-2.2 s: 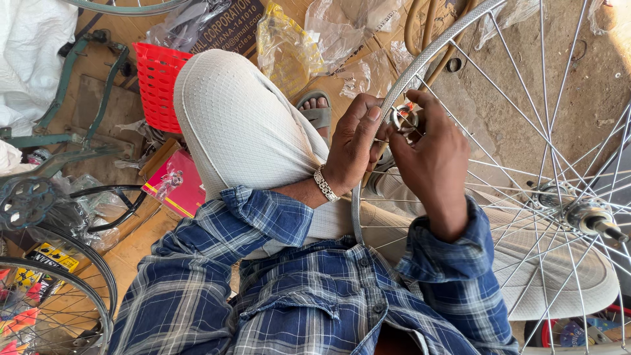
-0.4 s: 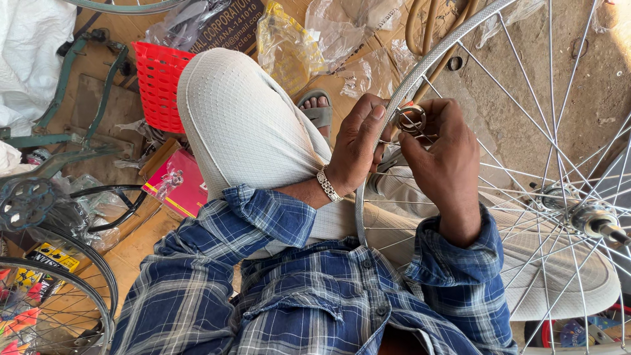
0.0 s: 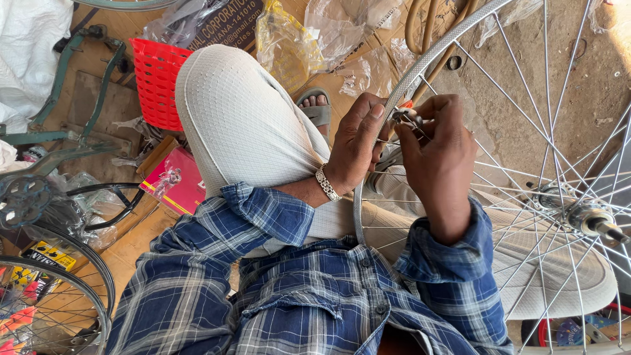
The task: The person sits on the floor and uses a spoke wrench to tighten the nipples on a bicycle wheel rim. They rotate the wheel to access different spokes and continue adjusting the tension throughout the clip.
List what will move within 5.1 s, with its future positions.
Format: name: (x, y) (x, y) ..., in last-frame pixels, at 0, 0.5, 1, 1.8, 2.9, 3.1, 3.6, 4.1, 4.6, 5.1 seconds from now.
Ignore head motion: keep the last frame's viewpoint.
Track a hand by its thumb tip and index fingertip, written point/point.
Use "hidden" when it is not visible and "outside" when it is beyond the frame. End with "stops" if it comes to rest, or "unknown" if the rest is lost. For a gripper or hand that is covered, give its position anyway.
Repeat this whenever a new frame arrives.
silver spoked bicycle wheel: (574, 211) (576, 208) (574, 208) (579, 215) (529, 191) (576, 224) (575, 225) (577, 221) stops
round metal spoke wrench: (406, 117) (405, 118) (405, 116) (410, 115) (494, 71) (441, 136) (400, 139) stops
left hand: (378, 108)/(387, 119) (376, 109)/(385, 118) (377, 108)/(386, 119) (377, 108)/(395, 115) (387, 125)/(402, 106) (387, 123)/(401, 114) (388, 125)/(395, 120) stops
right hand: (401, 124)/(425, 112) (392, 127)/(418, 91) (399, 122)/(418, 118) (405, 126)/(419, 130) (471, 90)/(479, 86) (444, 137)/(457, 138) (408, 142)/(416, 136) (409, 132)/(409, 129) (408, 132)/(408, 128) (405, 143)/(410, 132)

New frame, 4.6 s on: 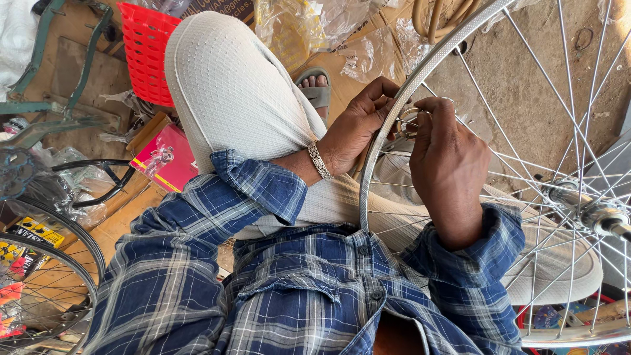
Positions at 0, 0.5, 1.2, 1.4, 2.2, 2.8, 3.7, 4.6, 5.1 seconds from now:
right hand: (422, 112)/(422, 109) (418, 123)/(423, 112) (416, 128)/(431, 116) (395, 144)/(422, 102) (392, 143)/(423, 108) (407, 128)/(429, 112) (397, 137)/(429, 109) (395, 145)/(422, 104) (410, 128)/(430, 113)

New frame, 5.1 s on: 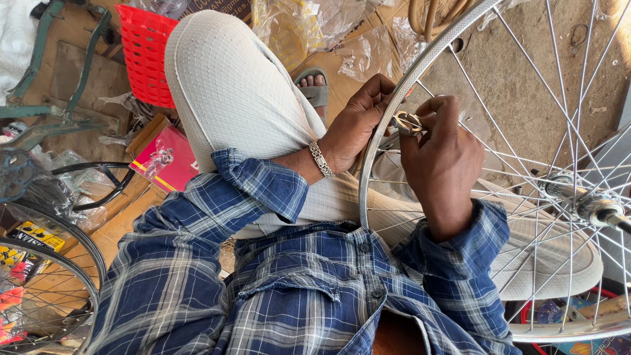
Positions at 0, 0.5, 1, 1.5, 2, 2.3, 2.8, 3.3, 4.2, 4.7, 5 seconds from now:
silver spoked bicycle wheel: (584, 199) (580, 200) (582, 198) (582, 199) (587, 196) (583, 196) (573, 202) (572, 202) (547, 184) (534, 173) outside
round metal spoke wrench: (407, 122) (407, 118) (407, 119) (402, 118) (402, 109) (431, 109) (386, 152) (387, 155) hidden hidden (492, 128)
left hand: (395, 95)/(401, 99) (397, 98)/(402, 101) (394, 98)/(400, 100) (393, 99)/(399, 101) (392, 99)/(401, 95) (395, 99)/(402, 94) (392, 102)/(402, 99) (394, 101)/(404, 101) (383, 97)/(399, 91) (479, 112)/(499, 114) (495, 85)/(508, 105)
right hand: (408, 125)/(427, 110) (405, 135)/(412, 125) (392, 136)/(420, 101) (397, 132)/(407, 122) (412, 119)/(415, 113) (434, 117)/(438, 112) (389, 152)/(393, 145) (391, 143)/(390, 139) unknown

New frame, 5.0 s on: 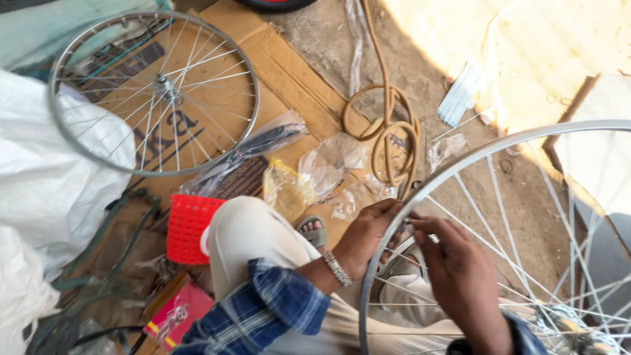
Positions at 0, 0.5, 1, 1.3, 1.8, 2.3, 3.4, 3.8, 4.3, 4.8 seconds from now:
silver spoked bicycle wheel: (572, 330) (565, 333) (556, 321) (552, 306) (545, 300) stops
round metal spoke wrench: (407, 227) (406, 228) (403, 219) (404, 214) (408, 215) (401, 216) (405, 217) (399, 218) (403, 216) (407, 217)
left hand: (402, 202)/(416, 212) (384, 205)/(400, 211) (378, 201)/(387, 205) (384, 196)/(391, 202) stops
right hand: (419, 234)/(417, 226) (403, 232)/(412, 219) (397, 229)/(410, 211) (405, 226)/(415, 221) (396, 224)/(415, 205) (403, 220)/(415, 223) (400, 234)/(412, 219) (400, 220)/(411, 214) (404, 223)/(415, 223) (397, 234)/(410, 227)

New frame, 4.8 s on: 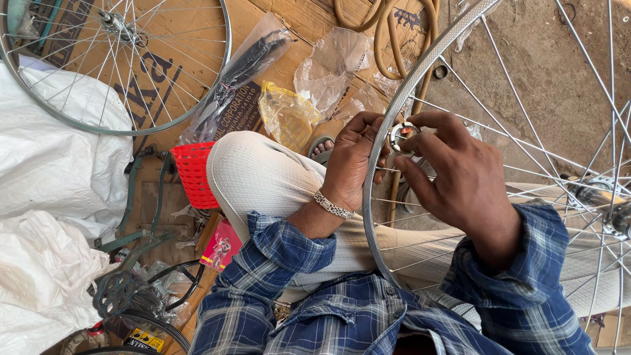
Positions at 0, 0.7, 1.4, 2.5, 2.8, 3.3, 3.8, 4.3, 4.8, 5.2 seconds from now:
silver spoked bicycle wheel: (606, 202) (600, 200) (600, 201) (604, 199) (590, 193) (578, 189) (566, 188) stops
round metal spoke wrench: (404, 137) (402, 136) (405, 137) (387, 155) (378, 156) (381, 156) (382, 158) (378, 157) (384, 157) (385, 159)
left hand: (378, 120)/(386, 122) (376, 120)/(387, 122) (378, 122)/(388, 123) (362, 146)/(380, 136) (366, 143)/(380, 129) (368, 141)/(382, 126) (370, 141)/(385, 128) stops
right hand: (395, 162)/(410, 148) (392, 163)/(408, 148) (407, 136)/(420, 125) (394, 166)/(398, 146) (386, 154)/(389, 147) (387, 149)/(389, 144) (387, 151)/(384, 144) (387, 160)/(387, 160) (386, 163)/(397, 155) (386, 168)/(393, 164)

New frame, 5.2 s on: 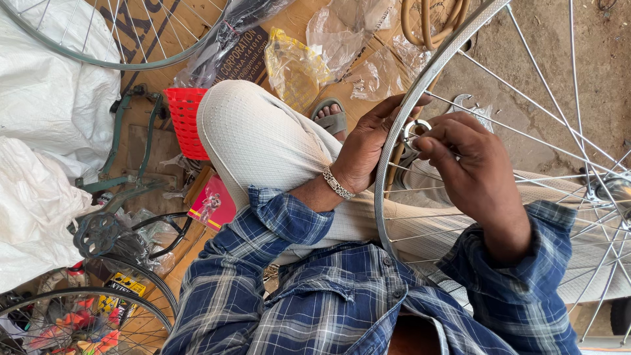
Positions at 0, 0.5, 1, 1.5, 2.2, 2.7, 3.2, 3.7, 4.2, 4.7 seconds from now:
silver spoked bicycle wheel: (615, 191) (616, 186) outside outside outside (546, 317) (617, 190) (571, 170) (584, 165) (584, 168)
round metal spoke wrench: (416, 135) (406, 132) (424, 136) (443, 130) (494, 159) (555, 284) (415, 106) (382, 114) (387, 113) (387, 110)
left hand: (402, 116)/(418, 96) (392, 111)/(409, 95) (406, 125)/(420, 103) (401, 119)/(413, 106) (449, 143)/(466, 137) (567, 258)/(580, 265) (411, 90)/(431, 67) (374, 90)/(395, 79) (377, 93)/(395, 80) (375, 95)/(394, 81)
right hand: (417, 145)/(425, 141) (413, 144)/(417, 103) (436, 142)/(433, 126) (445, 145)/(457, 124) (472, 189)/(495, 153) (559, 286)/(565, 273) (413, 116)/(431, 93) (380, 127)/(383, 118) (384, 116)/(401, 94) (384, 120)/(391, 99)

